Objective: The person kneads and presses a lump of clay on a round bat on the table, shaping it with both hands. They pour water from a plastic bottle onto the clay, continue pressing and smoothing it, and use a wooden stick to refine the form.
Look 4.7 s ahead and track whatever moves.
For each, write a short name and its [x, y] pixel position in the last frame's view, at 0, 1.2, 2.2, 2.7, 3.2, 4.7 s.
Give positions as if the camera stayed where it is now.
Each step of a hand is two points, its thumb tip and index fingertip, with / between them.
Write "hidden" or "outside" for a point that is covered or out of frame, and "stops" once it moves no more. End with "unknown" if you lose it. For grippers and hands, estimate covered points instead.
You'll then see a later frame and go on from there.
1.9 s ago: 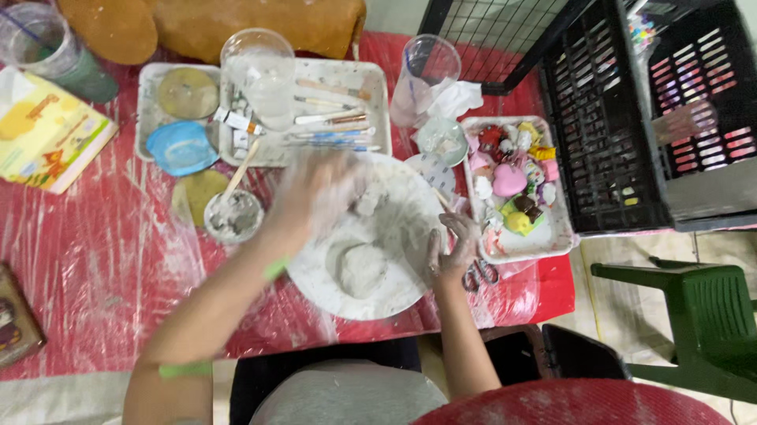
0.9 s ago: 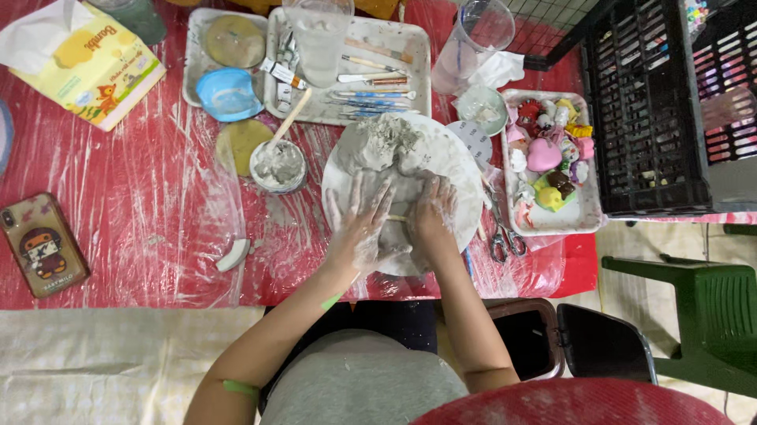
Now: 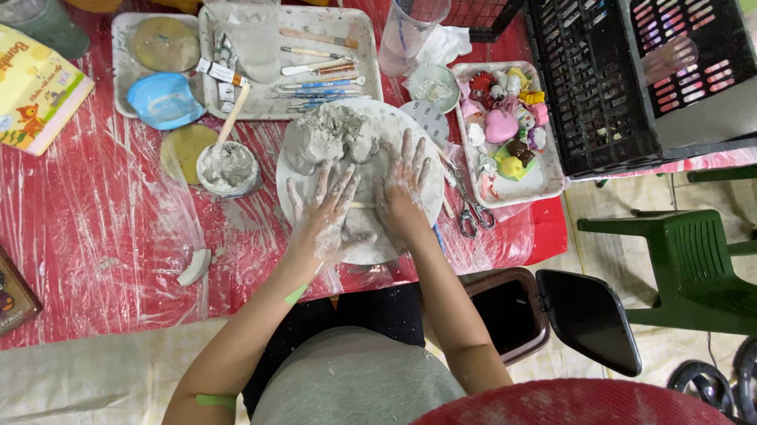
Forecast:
small grey clay lump: [363, 215] [370, 214] [402, 206] [376, 213] [375, 210] [370, 215]
wooden modelling stick: [363, 205] hidden [396, 195] [376, 219] [379, 223] hidden
left hand: [375, 249]/[355, 181] [375, 283]/[354, 208] [401, 262]/[384, 183] [389, 304]/[360, 215] [390, 305]/[361, 221] [387, 267]/[358, 190]
right hand: [376, 179]/[387, 142] [376, 216]/[390, 179] [408, 158]/[417, 130] [390, 205]/[402, 170] [389, 193]/[398, 157] [367, 166]/[380, 128]

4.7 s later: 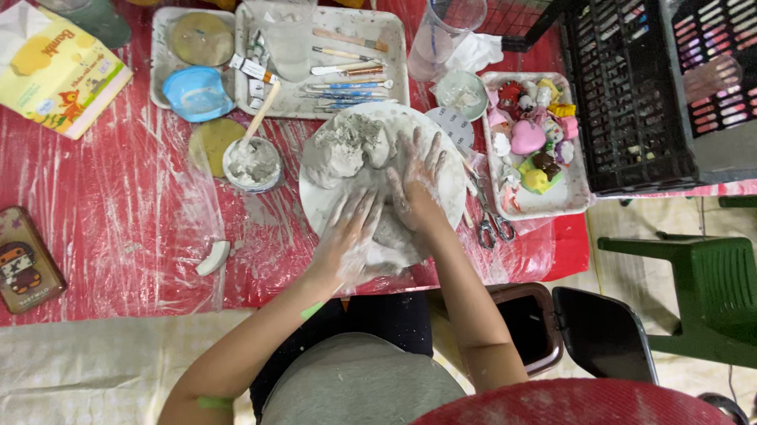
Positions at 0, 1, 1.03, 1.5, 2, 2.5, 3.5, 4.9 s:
small grey clay lump: [388, 224] [375, 219] [370, 207] [376, 212] [380, 224] stops
wooden modelling stick: hidden hidden hidden hidden [390, 234] [388, 226] [407, 196] [484, 164]
left hand: [402, 278]/[378, 198] [380, 279]/[367, 211] [379, 282]/[368, 218] [383, 274]/[370, 206] [376, 298]/[368, 233] [354, 237]/[355, 220] [398, 206]/[398, 195] [381, 171]/[384, 150]
right hand: [388, 174]/[404, 136] [378, 192]/[394, 156] [378, 197]/[393, 161] [379, 204]/[391, 161] [411, 197]/[410, 163] [424, 226]/[428, 218] [410, 201]/[407, 187] [513, 152]/[502, 143]

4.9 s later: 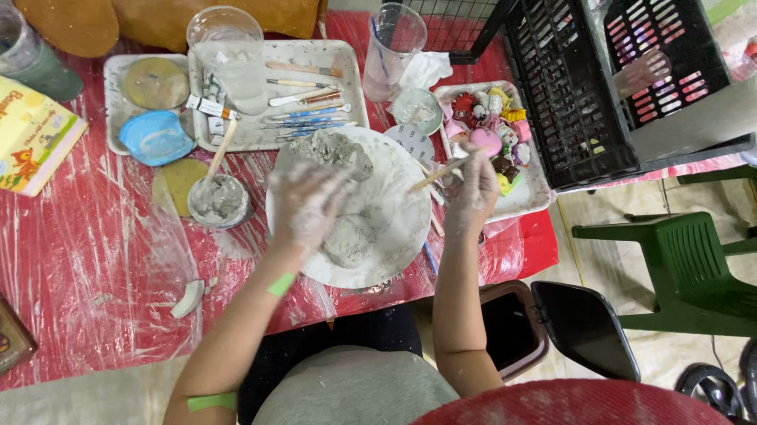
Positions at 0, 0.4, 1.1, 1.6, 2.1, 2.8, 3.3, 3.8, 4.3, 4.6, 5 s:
wooden modelling stick: [438, 175] [419, 183] [390, 197] stops
clear plastic bottle with printed label: hidden hidden [618, 4] outside outside [696, 74] [663, 68] [738, 58] [509, 130] [320, 205] [313, 231]
bunch of white markers with coloured caps: outside outside outside outside outside [682, 82] [604, 122] [600, 119] hidden hidden hidden
left hand: [347, 189]/[348, 169] [321, 177]/[314, 134] [375, 140]/[367, 130] [462, 88]/[460, 67] [470, 98]/[472, 71] [607, 105]/[631, 41] [642, 53]/[671, 34] [659, 32]/[697, 8] [404, 139]/[430, 93] [317, 231]/[299, 192] [342, 257]/[325, 193]
right hand: [470, 158]/[459, 151] [394, 173]/[401, 157] [415, 179]/[413, 165] [573, 23]/outside outside [677, 94]/[734, 73] [645, 104]/[619, 122] [688, 102]/[675, 91] [516, 155]/[524, 125] [382, 193]/[394, 174] [380, 243]/[394, 198]

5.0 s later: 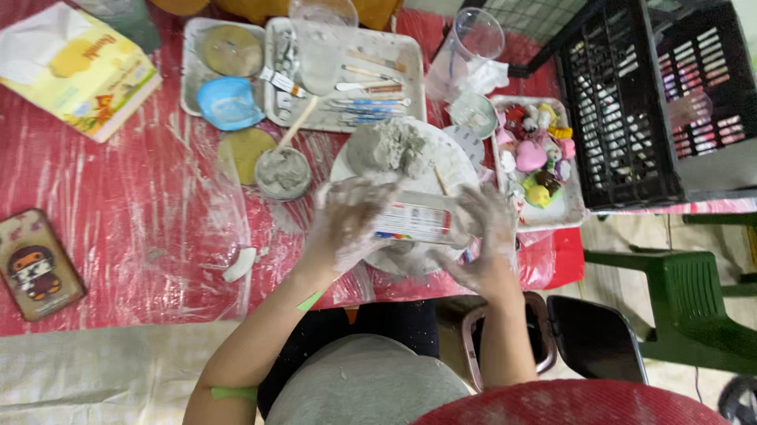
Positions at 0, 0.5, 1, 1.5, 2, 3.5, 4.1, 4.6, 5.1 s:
small grey clay lump: [402, 244] [402, 244] [402, 244] [402, 244] [402, 244] [404, 233] [389, 225] [405, 223] [409, 219]
large rough clay lump: [387, 149] [387, 149] [393, 147] [393, 112] [194, 183] [189, 233] stops
clear plastic bottle with printed label: [416, 221] [537, 229] [509, 202] [508, 202] [504, 179] [512, 196] [514, 195] [510, 182] [510, 176]
left hand: [396, 250]/[397, 186] [394, 228]/[383, 169] [411, 183]/[387, 116] [400, 140]/[393, 93] [228, 209]/[144, 146] [401, 273]/[410, 206] [387, 259]/[398, 206] [386, 246]/[413, 211] [415, 237]/[418, 222]
right hand: [439, 241]/[464, 199] [508, 254]/[513, 238] [495, 232]/[483, 217] [482, 226]/[476, 214] [497, 208]/[488, 197] [486, 227]/[488, 210] [482, 219]/[488, 204] [476, 209]/[485, 195] [473, 200]/[484, 188]

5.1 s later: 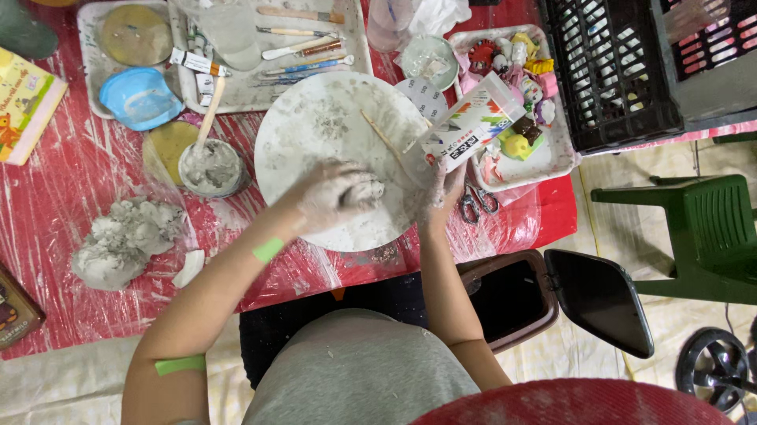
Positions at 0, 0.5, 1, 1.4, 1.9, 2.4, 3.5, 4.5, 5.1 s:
small grey clay lump: [361, 192] [370, 204] [312, 172] [306, 178] [324, 147] [313, 188] [389, 179] [337, 177] [372, 168]
wooden modelling stick: [386, 142] [386, 142] [386, 142] [386, 142] [386, 142] [386, 142] [386, 142] [386, 142] [316, 116]
clear plastic bottle with printed label: [464, 129] [470, 123] [470, 129] [487, 126] [473, 144] [487, 149] [455, 157] [436, 177] [465, 137]
left hand: [376, 210]/[380, 192] [394, 220]/[385, 189] [291, 150]/[311, 145] [294, 147]/[301, 125] [320, 140]/[324, 128] [336, 183]/[329, 157] [417, 184]/[404, 174] [356, 190]/[352, 160] [312, 145]/[302, 137]
right hand: [442, 158]/[455, 141] [443, 160]/[459, 140] [450, 159]/[461, 140] [467, 165]/[478, 143] [443, 184]/[474, 158] [460, 183]/[495, 168] [446, 193]/[467, 171] [441, 205]/[452, 182] [484, 165]/[460, 150]

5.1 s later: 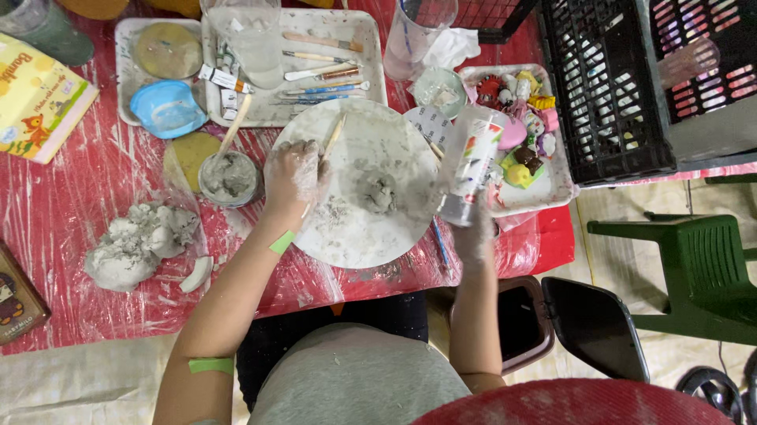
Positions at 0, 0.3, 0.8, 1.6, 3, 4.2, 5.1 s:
small grey clay lump: [378, 191] [378, 191] [378, 191] [375, 196] [365, 217] [356, 202] hidden
wooden modelling stick: [332, 138] [332, 137] [175, 157] [143, 218] stops
clear plastic bottle with printed label: [470, 165] [446, 158] [455, 159] [442, 167] [496, 178] [476, 153] [476, 153]
left hand: [325, 164]/[315, 156] [318, 154]/[311, 135] [185, 186]/[172, 171] [385, 203]/[381, 187] [394, 231]/[395, 201] [285, 179]/[306, 143] [429, 237]/[440, 147]
right hand: [487, 193]/[465, 177] [471, 185]/[438, 165] [478, 189]/[466, 167] [445, 189]/[455, 168] [516, 185]/[567, 152] [335, 222]/[345, 183] [432, 229]/[424, 149]

